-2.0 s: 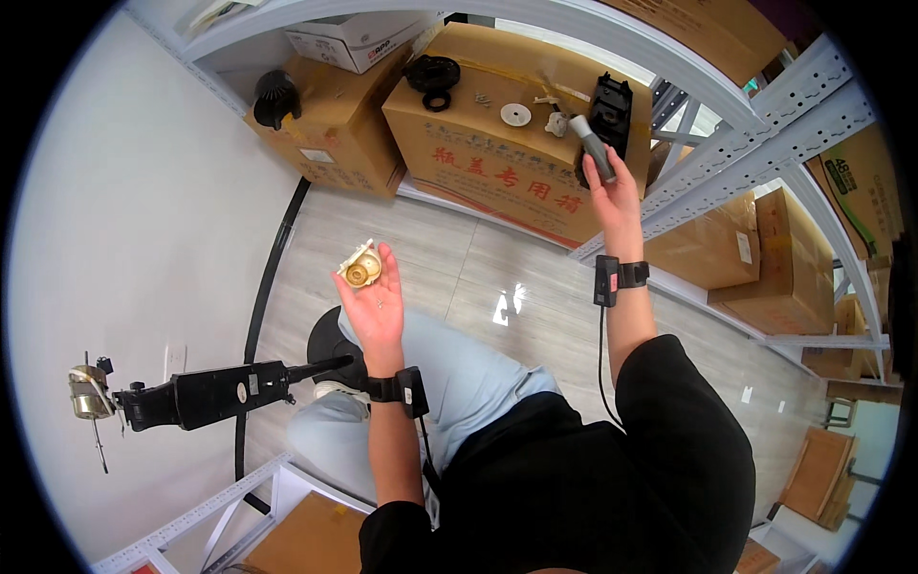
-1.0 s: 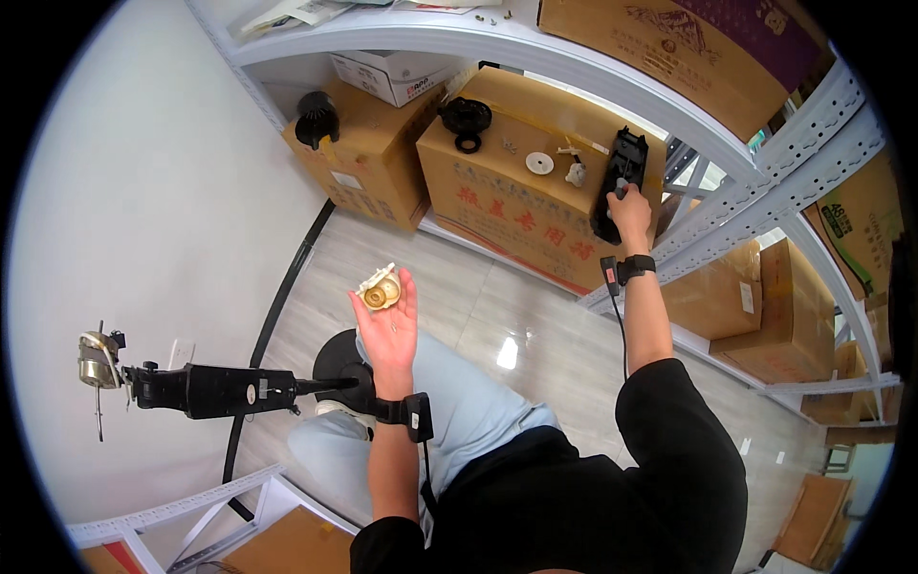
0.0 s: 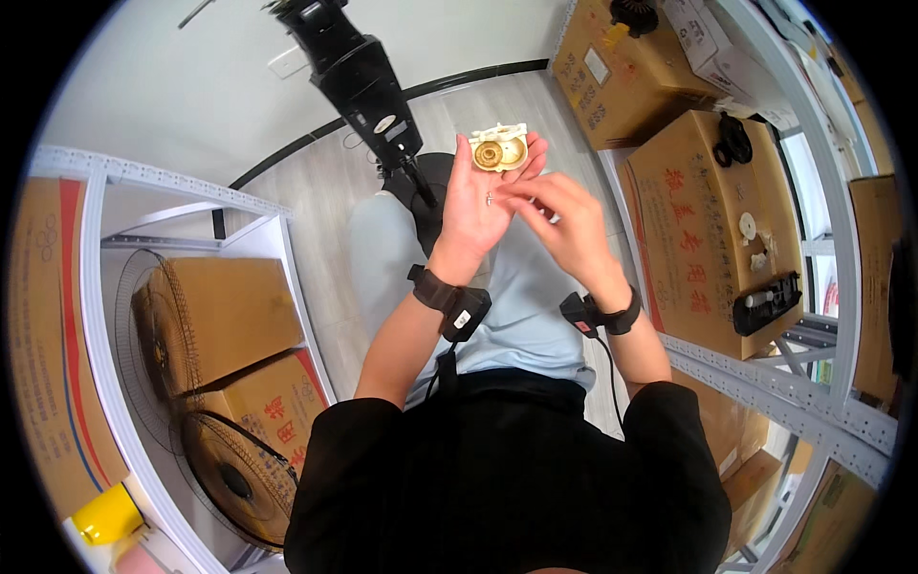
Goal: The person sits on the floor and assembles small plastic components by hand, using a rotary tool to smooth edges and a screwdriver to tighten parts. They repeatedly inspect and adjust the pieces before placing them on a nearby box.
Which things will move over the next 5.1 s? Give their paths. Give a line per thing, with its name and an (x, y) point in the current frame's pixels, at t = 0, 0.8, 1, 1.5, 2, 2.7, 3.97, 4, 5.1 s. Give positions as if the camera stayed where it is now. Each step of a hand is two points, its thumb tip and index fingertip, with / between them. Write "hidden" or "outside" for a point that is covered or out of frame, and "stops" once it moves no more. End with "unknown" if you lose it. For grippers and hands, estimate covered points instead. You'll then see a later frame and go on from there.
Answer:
cream plastic gearbox housing: (499, 148) (571, 172) (581, 176) (576, 180) (576, 178) (583, 168) (539, 152) (539, 151) (561, 142)
left hand: (456, 136)/(518, 131) (544, 153)/(584, 159) (558, 156)/(595, 165) (557, 161)/(588, 171) (555, 158)/(588, 167) (553, 150)/(593, 157) (502, 172)/(509, 161) (504, 174)/(509, 162) (510, 183)/(506, 171)
right hand: (517, 207)/(519, 189) (566, 218)/(567, 214) (576, 215)/(576, 209) (684, 214)/(684, 208) (748, 212)/(750, 213) (756, 189)/(756, 184) (542, 179)/(527, 136) (545, 177)/(528, 135) (581, 151)/(542, 132)

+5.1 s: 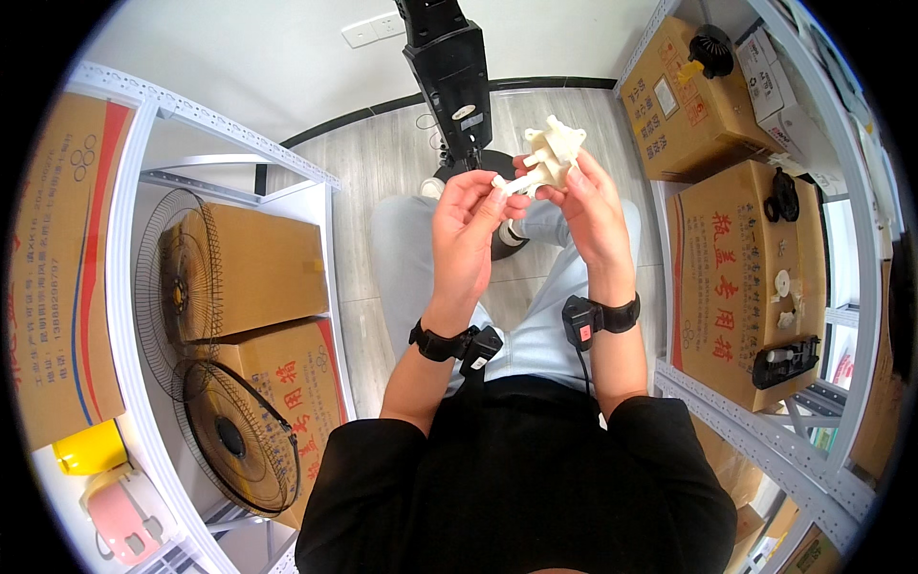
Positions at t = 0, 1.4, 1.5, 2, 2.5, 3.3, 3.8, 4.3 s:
cream plastic gearbox housing: (556, 151) (587, 112) (590, 109) (589, 108) (584, 111) (592, 116) (572, 129) (557, 130)
small white plastic gear shaft: (516, 184) (549, 179) (552, 175) (553, 174) (547, 165) (535, 166) (538, 163) (529, 160)
left hand: (496, 190)/(495, 176) (536, 201)/(513, 171) (538, 199)/(515, 168) (539, 197)/(514, 169) (535, 189)/(509, 160) (517, 182)/(505, 157) (521, 175)/(510, 153) (517, 172)/(502, 152)
right hand: (573, 162)/(542, 138) (633, 114)/(537, 104) (635, 111)/(541, 98) (643, 109)/(529, 101) (635, 112)/(537, 94) (636, 138)/(552, 92) (609, 152)/(540, 101) (580, 158)/(531, 109)

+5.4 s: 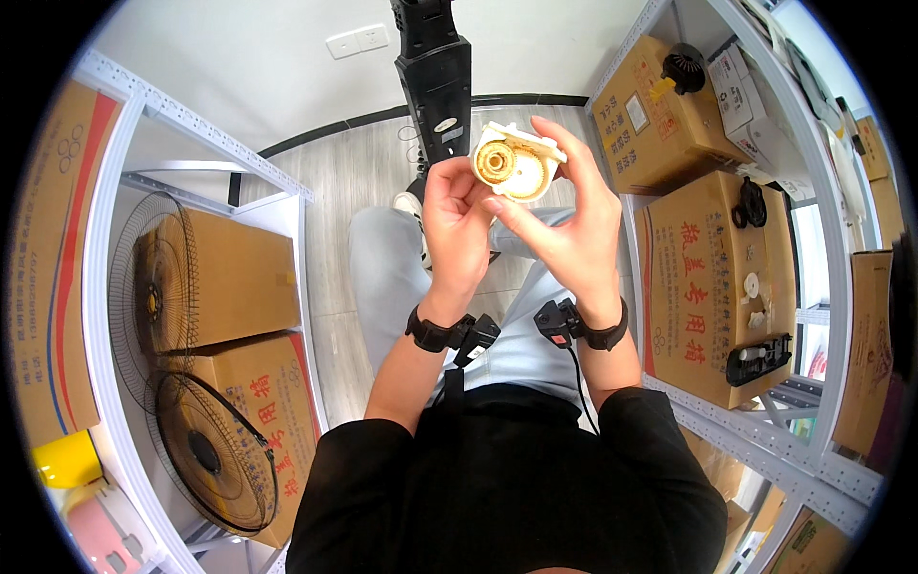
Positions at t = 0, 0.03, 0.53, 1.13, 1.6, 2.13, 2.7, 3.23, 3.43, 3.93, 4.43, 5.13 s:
cream plastic gearbox housing: (514, 162) (514, 162) (514, 173) (509, 169) (507, 170) (517, 161) (514, 161) (517, 164) (512, 166) (497, 159) (487, 165) (492, 168)
left hand: (498, 188)/(472, 159) (497, 187)/(473, 158) (491, 186)/(472, 159) (491, 187)/(476, 164) (484, 186)/(465, 169) (491, 188)/(472, 179) (491, 187)/(469, 176) (488, 186)/(467, 170) (489, 184)/(468, 169) (485, 179)/(463, 163) stops
right hand: (488, 201)/(538, 122) (489, 201)/(537, 122) (521, 181)/(515, 136) (513, 181)/(514, 137) (515, 180)/(515, 136) (525, 168)/(517, 130) (533, 166)/(522, 134) (526, 168)/(516, 139) (521, 169)/(513, 139) (513, 176)/(511, 134) (489, 203)/(507, 140) (493, 208)/(515, 147)

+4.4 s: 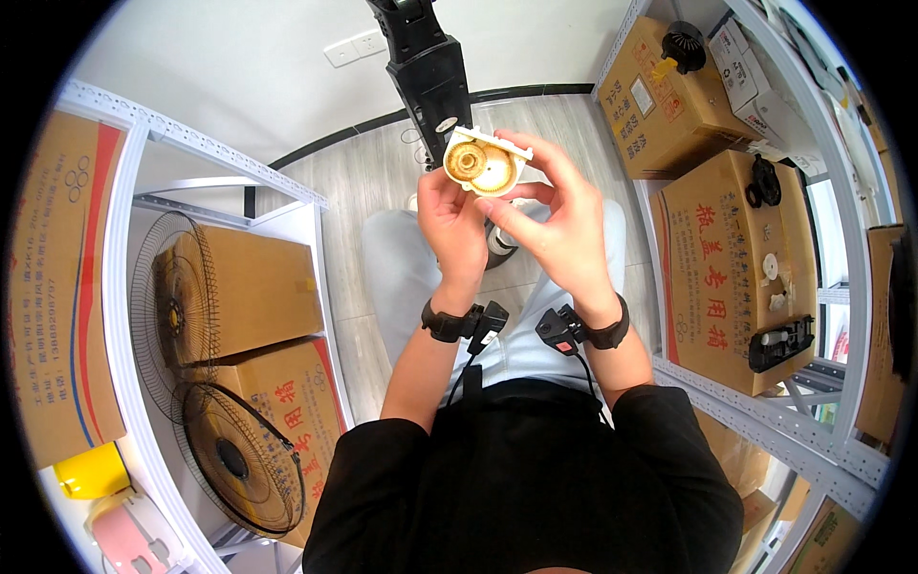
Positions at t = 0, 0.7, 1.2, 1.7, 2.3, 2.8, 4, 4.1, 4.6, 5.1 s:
cream plastic gearbox housing: (485, 162) (490, 165) (494, 162) (492, 170) (501, 165) (508, 162) (598, 164) (592, 160) (587, 156) (604, 145)
left hand: (484, 183)/(456, 165) (485, 185)/(460, 166) (483, 184)/(461, 165) (482, 180)/(457, 166) (487, 186)/(457, 165) (464, 168)/(489, 141) (574, 165)/(590, 151) (571, 162)/(587, 149) (564, 160)/(582, 149) (582, 152)/(592, 138)
right hand: (488, 201)/(501, 136) (492, 205)/(510, 142) (492, 202)/(514, 140) (509, 185)/(511, 144) (507, 171)/(509, 145) (520, 165)/(521, 144) (777, 299)/(779, 304) (782, 302)/(784, 310) (777, 271)/(778, 279) (785, 273)/(787, 291)

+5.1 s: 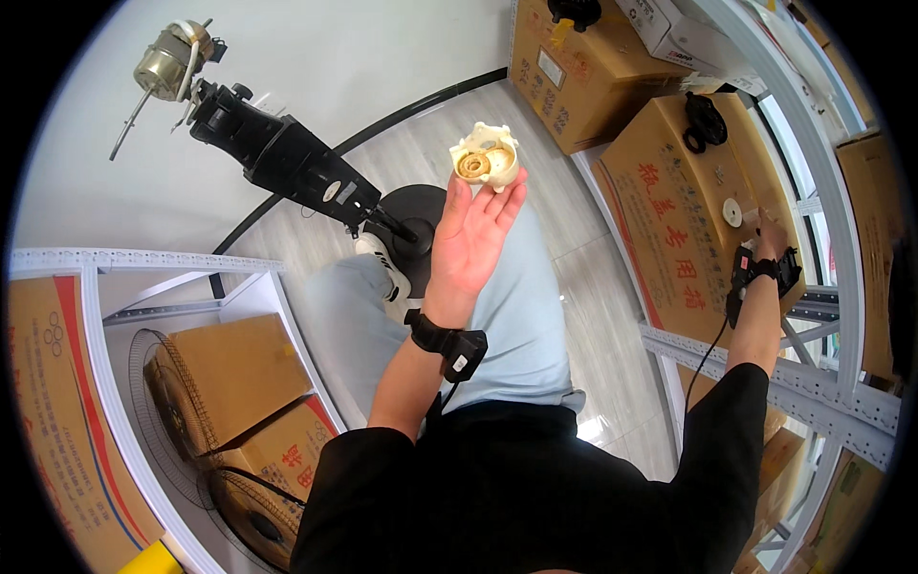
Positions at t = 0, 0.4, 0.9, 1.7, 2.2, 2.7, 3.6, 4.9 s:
cream plastic gearbox housing: (485, 158) (484, 156) (472, 183) (354, 244) (366, 241) (369, 242) (369, 262) (367, 262)
cream gearbox cover with black knob: hidden hidden (761, 174) (370, 266) (368, 262) (355, 257) (373, 260) (368, 260)
left hand: (457, 179)/(474, 152) (468, 185)/(462, 153) (452, 201)/(445, 159) (322, 268)/(330, 225) (329, 259)/(345, 224) (333, 254)/(351, 224) (336, 250)/(365, 225) (339, 254)/(364, 223)
right hand: (757, 207)/(765, 224) (766, 202)/(782, 220) (759, 172)/(770, 172) (411, 281)/(371, 226) (418, 255)/(354, 235) (410, 244)/(337, 243) (395, 278)/(347, 248) (403, 268)/(356, 251)

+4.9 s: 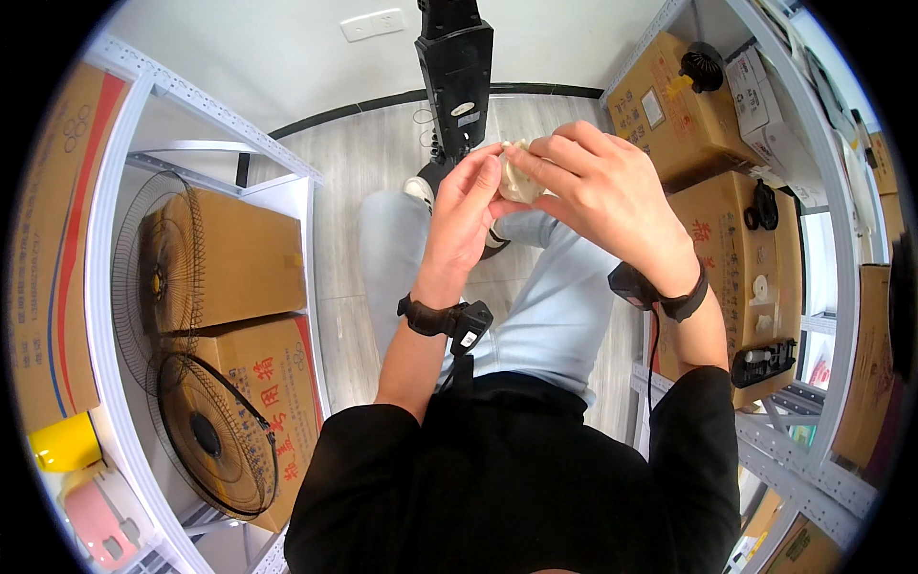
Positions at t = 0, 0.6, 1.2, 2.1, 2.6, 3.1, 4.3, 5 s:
cream plastic gearbox housing: (514, 175) (495, 159) (481, 149) (477, 144) (476, 140) (479, 139) (488, 143) (486, 144)
small white plastic gear shaft: hidden (474, 162) (455, 144) (454, 133) (456, 129) (460, 128) stops
cream gearbox cover with black knob: (526, 172) (520, 154) (511, 148) (507, 144) (506, 144) (504, 136) (510, 139) (512, 142)
left hand: (486, 157)/(510, 146) (518, 174)/(485, 143) (505, 164)/(446, 128) (498, 158)/(431, 122) (495, 156)/(435, 122) (499, 157)/(442, 119) (506, 159)/(452, 124) (505, 161)/(444, 122)
right hand: (551, 195)/(530, 156) (541, 191)/(544, 137) (550, 177)/(560, 170) (533, 188)/(553, 167) (528, 180)/(551, 160) (531, 177)/(549, 159) (530, 170)/(547, 152) (534, 174)/(553, 163)

